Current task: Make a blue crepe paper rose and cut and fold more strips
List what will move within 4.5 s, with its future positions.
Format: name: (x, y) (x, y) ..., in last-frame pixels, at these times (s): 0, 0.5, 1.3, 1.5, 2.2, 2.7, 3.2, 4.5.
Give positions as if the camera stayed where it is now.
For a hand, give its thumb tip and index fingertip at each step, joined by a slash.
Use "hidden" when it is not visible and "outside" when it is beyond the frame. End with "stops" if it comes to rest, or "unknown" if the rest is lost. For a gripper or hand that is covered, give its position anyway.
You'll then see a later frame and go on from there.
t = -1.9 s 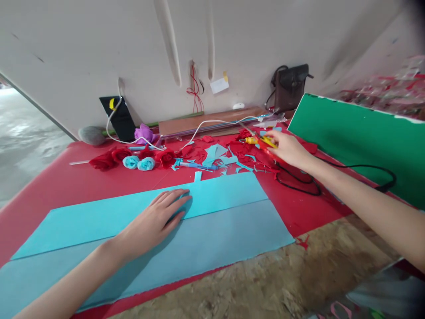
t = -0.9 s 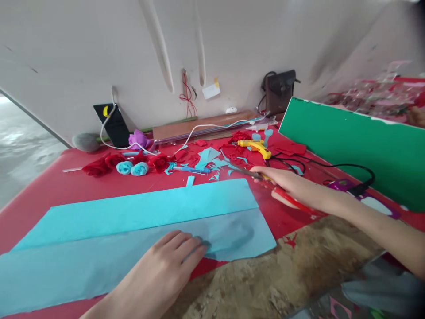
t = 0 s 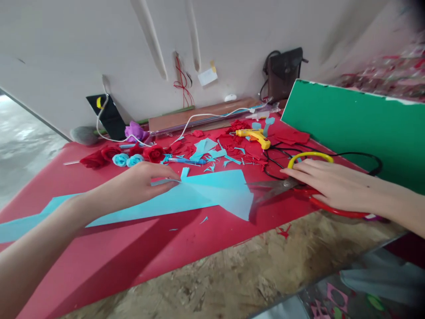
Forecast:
scissors with red and yellow handles: (296, 183) (287, 189) (289, 191) (279, 192) (264, 196) (264, 195) (265, 196) (267, 198)
long blue crepe paper sheet: (143, 206) (148, 202) (128, 206) (125, 208) (125, 208) (124, 208) (126, 206) (123, 210)
left hand: (176, 182)/(179, 185) (189, 177)/(192, 179) (191, 190)/(199, 190) (186, 190)/(194, 191) (145, 176)/(148, 175) (140, 168)/(142, 171) (208, 188)/(211, 175) (201, 174)/(198, 182)
right hand: (307, 187)/(280, 173) (299, 193)/(274, 179) (298, 194)/(274, 178) (288, 196)/(265, 179) (273, 199)/(252, 184) (273, 199)/(252, 185) (272, 201)/(253, 183) (278, 198)/(255, 182)

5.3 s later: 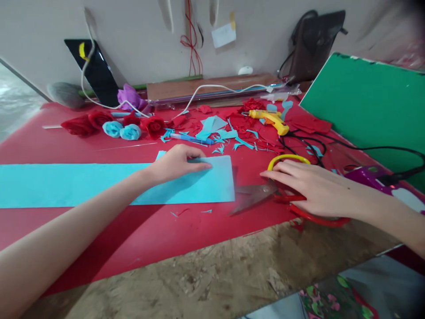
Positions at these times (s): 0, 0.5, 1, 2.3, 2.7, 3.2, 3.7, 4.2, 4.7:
scissors with red and yellow handles: (275, 189) (277, 195) (276, 198) (276, 200) (277, 197) (279, 197) (272, 196) (269, 196) (262, 196)
long blue crepe paper sheet: (112, 184) (121, 185) (126, 184) (129, 184) (131, 185) stops
left hand: (211, 166)/(200, 169) (213, 167)/(207, 169) (212, 166)/(209, 168) stops
right hand: (286, 191)/(262, 175) (279, 204)/(263, 182) (284, 208)/(266, 181) (286, 210)/(268, 187) (288, 203)/(274, 187) (296, 201)/(274, 182) (287, 201)/(266, 182) (286, 201)/(264, 181) (280, 201)/(258, 181)

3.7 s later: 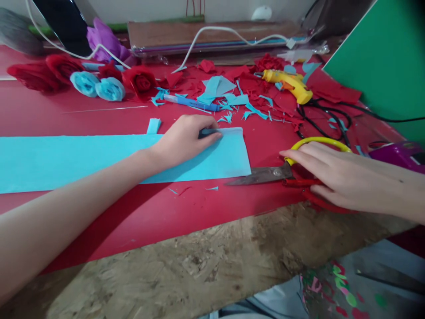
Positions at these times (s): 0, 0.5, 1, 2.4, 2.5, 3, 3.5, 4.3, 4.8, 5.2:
scissors with red and yellow handles: (288, 173) (284, 173) (276, 173) (283, 164) (280, 165) (278, 167) (271, 168) (252, 168) (255, 165) (261, 170)
long blue crepe paper sheet: (116, 158) (116, 158) (114, 158) (122, 171) (124, 172) (128, 173) (129, 176) (127, 179) (135, 182) (139, 182)
left hand: (218, 135)/(214, 137) (218, 134)/(214, 138) (219, 135)/(215, 137) (223, 133)/(219, 132) (223, 135)/(219, 132) (224, 134)/(223, 131) (225, 134)/(223, 131) (224, 135)/(225, 130) (230, 127)/(230, 123) (230, 125)/(231, 121)
right hand: (307, 178)/(283, 156) (304, 178)/(280, 156) (297, 178)/(273, 156) (301, 169)/(276, 148) (300, 170)/(274, 149) (296, 170)/(271, 152) (291, 170)/(263, 152) (274, 173)/(245, 153) (275, 170)/(249, 149) (279, 176)/(254, 154)

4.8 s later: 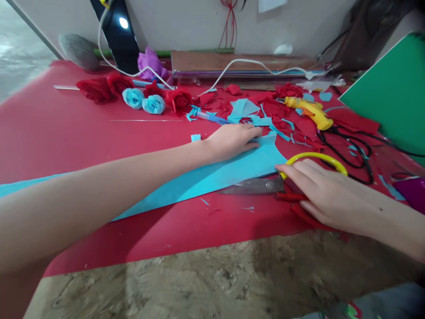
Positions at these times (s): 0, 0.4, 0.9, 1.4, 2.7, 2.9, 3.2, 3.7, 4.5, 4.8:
scissors with red and yellow handles: (281, 184) (285, 190) (276, 190) (268, 189) (259, 188) (252, 189) (259, 197) (255, 194) (259, 190) (281, 188)
long blue crepe paper sheet: (163, 188) (166, 188) (167, 188) (171, 187) (178, 187) (180, 185) (182, 185) (173, 181) (157, 185) (179, 184)
left hand: (255, 146)/(255, 142) (256, 144)/(256, 140) (256, 143)/(257, 139) (257, 143)/(258, 138) (259, 140)/(262, 135) (258, 140)/(261, 135) (258, 138)/(262, 134) (255, 133)/(247, 135) (203, 154)/(200, 152) (218, 152)/(216, 150)
right hand: (301, 192)/(277, 168) (304, 197)/(280, 174) (297, 196)/(272, 175) (288, 194)/(264, 174) (279, 196)/(254, 174) (274, 194)/(249, 174) (279, 202)/(251, 181) (279, 199)/(251, 179) (286, 190)/(258, 176) (306, 187)/(276, 173)

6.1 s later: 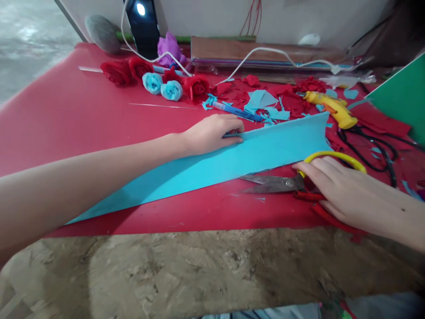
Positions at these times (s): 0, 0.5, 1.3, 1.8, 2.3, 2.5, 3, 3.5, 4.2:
scissors with red and yellow handles: (301, 183) (291, 180) (275, 179) (271, 181) (261, 185) (250, 182) (243, 186) (245, 193) (240, 192)
long blue crepe paper sheet: (209, 165) (211, 162) (211, 166) (216, 163) (212, 165) (215, 164) (219, 162) (223, 161) (229, 157)
left hand: (239, 140)/(238, 139) (239, 141)/(238, 139) (238, 141)/(239, 139) (239, 141)/(240, 139) (239, 140)/(241, 137) (240, 140)/(242, 136) (241, 138)/(242, 136) (242, 137)/(243, 136) (247, 136)/(248, 134)
right hand: (323, 186)/(295, 168) (313, 184)/(286, 166) (292, 180)/(270, 163) (285, 182)/(265, 164) (277, 186)/(257, 168) (262, 184)/(245, 164) (257, 186)/(238, 166) (261, 195)/(240, 174) (256, 193)/(237, 174)

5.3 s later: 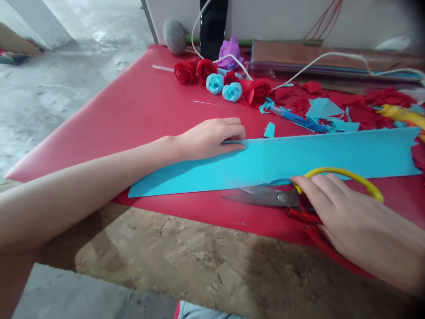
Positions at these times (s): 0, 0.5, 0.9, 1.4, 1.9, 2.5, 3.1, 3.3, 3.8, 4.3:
scissors with red and yellow handles: (296, 198) (292, 202) (283, 200) (265, 197) (257, 200) (252, 208) (241, 208) (232, 204) (231, 208) (225, 210)
long blue crepe paper sheet: (276, 160) (275, 160) (273, 161) (266, 161) stops
right hand: (326, 202)/(297, 182) (321, 205)/(294, 183) (308, 204)/(284, 181) (293, 201)/(268, 177) (281, 203)/(259, 177) (272, 206)/(253, 181) (259, 209)/(243, 184) (254, 205)/(236, 182) (252, 209)/(234, 186) (247, 210)/(230, 189)

